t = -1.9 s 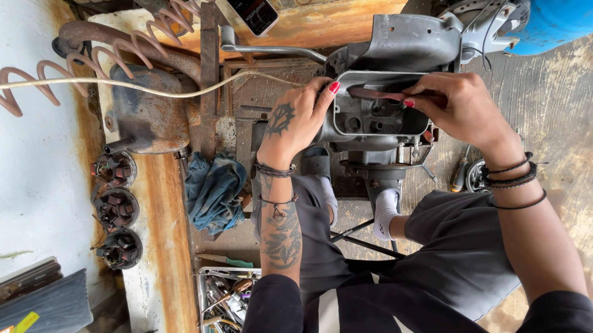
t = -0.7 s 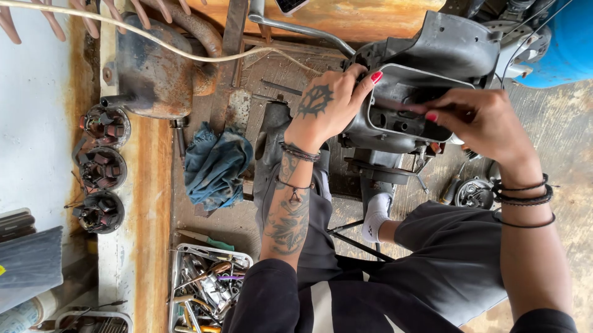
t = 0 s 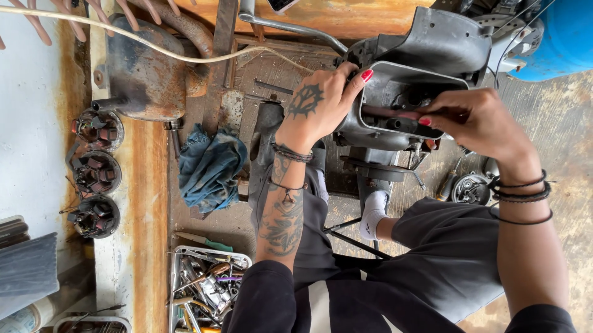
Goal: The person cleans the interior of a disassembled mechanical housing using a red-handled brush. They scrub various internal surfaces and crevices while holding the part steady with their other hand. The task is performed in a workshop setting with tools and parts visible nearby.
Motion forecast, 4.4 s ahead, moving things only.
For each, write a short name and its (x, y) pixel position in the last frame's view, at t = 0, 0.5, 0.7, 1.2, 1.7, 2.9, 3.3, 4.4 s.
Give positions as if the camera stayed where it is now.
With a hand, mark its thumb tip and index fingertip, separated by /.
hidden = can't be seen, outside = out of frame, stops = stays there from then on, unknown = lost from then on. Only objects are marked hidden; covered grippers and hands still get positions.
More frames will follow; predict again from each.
red-handled brush: (412, 115) (413, 93) (423, 85) (492, 63) (460, 80) (436, 124) (466, 107) (449, 106)
right hand: (425, 121)/(422, 117) (410, 91)/(419, 88) (435, 83)/(444, 90) (503, 72)/(518, 65) (474, 66)/(472, 71) (443, 128)/(456, 135) (507, 92)/(486, 99) (462, 77)/(445, 103)

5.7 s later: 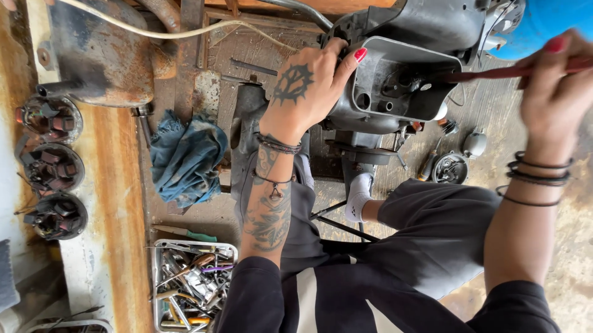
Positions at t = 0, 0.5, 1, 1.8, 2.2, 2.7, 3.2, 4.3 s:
red-handled brush: (514, 72) (503, 76) (497, 72) (485, 84) (473, 85) (537, 61) (526, 68) (536, 58)
left hand: (358, 58)/(343, 52) (361, 59)/(338, 66) (362, 59)/(342, 57) (360, 58)/(339, 67) (362, 60)/(340, 63) stops
right hand: (557, 41)/(530, 67) (587, 68)/(555, 81) (540, 49)/(517, 74) (522, 63)/(505, 86) (507, 60)/(503, 87) outside/(572, 65) (589, 62)/(551, 80) outside/(564, 67)

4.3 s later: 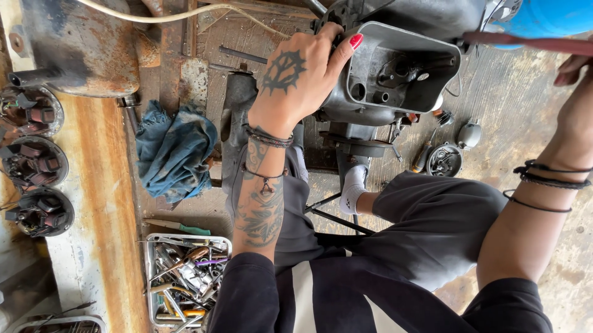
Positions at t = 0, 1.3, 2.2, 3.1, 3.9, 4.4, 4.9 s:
red-handled brush: (537, 43) (486, 45) (447, 39) (454, 36) stops
left hand: (354, 44)/(335, 48) (353, 43)/(334, 47) (354, 42)/(337, 40) (347, 35)/(339, 34) (339, 31)/(339, 27) (339, 31)/(336, 29) (336, 33)/(334, 32)
right hand: outside/(565, 54) (486, 39)/(489, 43) (454, 34)/(452, 37) (467, 31)/(460, 28) (459, 34)/(450, 35) (458, 33)/(452, 31) (467, 28)/(460, 26)

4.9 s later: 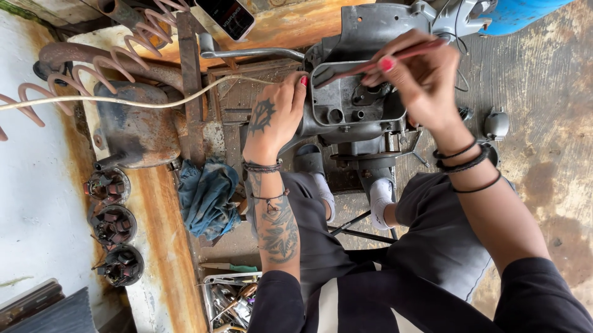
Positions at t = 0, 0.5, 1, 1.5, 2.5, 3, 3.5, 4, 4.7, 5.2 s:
red-handled brush: (378, 64) (390, 56) (400, 40) (369, 73) (366, 111) (375, 114) (325, 136) (328, 128) (360, 135) (379, 135)
left hand: (303, 82)/(305, 80) (303, 82)/(304, 82) (305, 83)/(303, 83) (305, 82)/(302, 83) (260, 107)/(259, 90) (275, 82)/(283, 66) (278, 79)/(290, 62) stops
right hand: (382, 58)/(381, 57) (402, 38)/(411, 49) (421, 29)/(403, 34) (382, 73)/(369, 75) (350, 133)/(355, 133) (372, 134)/(376, 125) (332, 161)/(316, 132) (338, 153)/(324, 126) (363, 145)/(369, 133) (382, 141)/(390, 135)

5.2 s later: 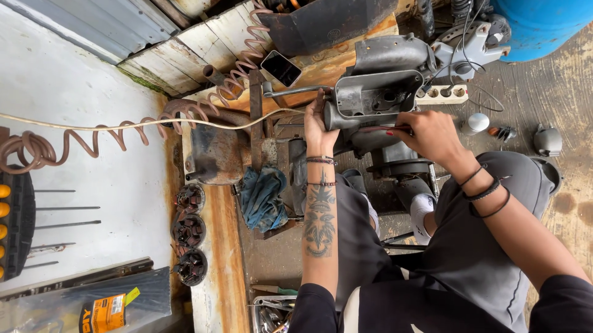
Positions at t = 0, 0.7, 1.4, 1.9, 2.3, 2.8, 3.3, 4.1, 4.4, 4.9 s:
red-handled brush: (393, 129) (391, 129) (398, 131) (415, 125) (412, 124) (412, 125) (414, 125) (406, 125) (401, 128) (404, 122)
left hand: (316, 101)/(322, 88) (316, 100)/(321, 89) (315, 101)/(321, 88) (316, 101)/(320, 89) (316, 103)/(321, 89) (316, 101)/(320, 88) (315, 102)/(321, 90) (324, 95)/(326, 88) stops
right hand: (396, 133)/(403, 128) (395, 133)/(401, 128) (402, 130)/(405, 124) (423, 124)/(426, 123) (419, 126)/(426, 121) (422, 124)/(425, 121) (423, 126)/(425, 121) (414, 126)/(416, 122) (405, 128)/(409, 125) (409, 124)/(411, 122)

